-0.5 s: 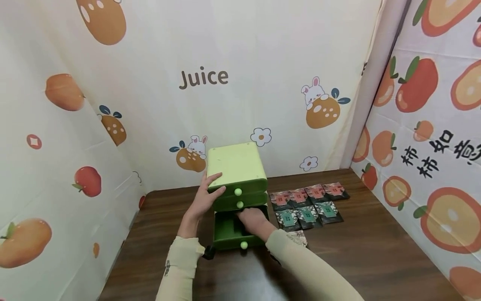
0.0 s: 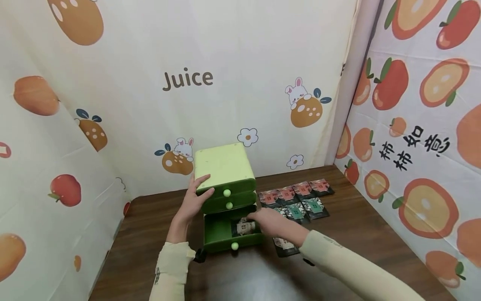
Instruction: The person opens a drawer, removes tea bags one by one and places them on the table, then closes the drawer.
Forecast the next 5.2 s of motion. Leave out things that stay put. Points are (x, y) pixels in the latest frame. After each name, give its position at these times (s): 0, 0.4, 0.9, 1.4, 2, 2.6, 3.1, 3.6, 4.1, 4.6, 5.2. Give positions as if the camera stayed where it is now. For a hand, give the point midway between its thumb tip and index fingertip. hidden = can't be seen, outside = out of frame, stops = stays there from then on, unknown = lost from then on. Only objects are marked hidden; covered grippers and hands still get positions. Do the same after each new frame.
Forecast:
right hand: (252, 223) (279, 224) (307, 233) (307, 241) (304, 246) (302, 241) (295, 236) (248, 229) (237, 229) (240, 227) (270, 224)

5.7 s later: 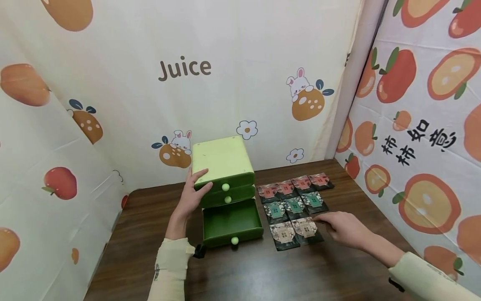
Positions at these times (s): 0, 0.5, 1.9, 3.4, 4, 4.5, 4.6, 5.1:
green drawer with round knob: (232, 226) (232, 226) (232, 226) (232, 226) (232, 226) (232, 221) (231, 219) (229, 211)
right hand: (320, 225) (333, 225) (331, 229) (294, 231) (239, 254) (237, 239) (236, 236) (232, 222)

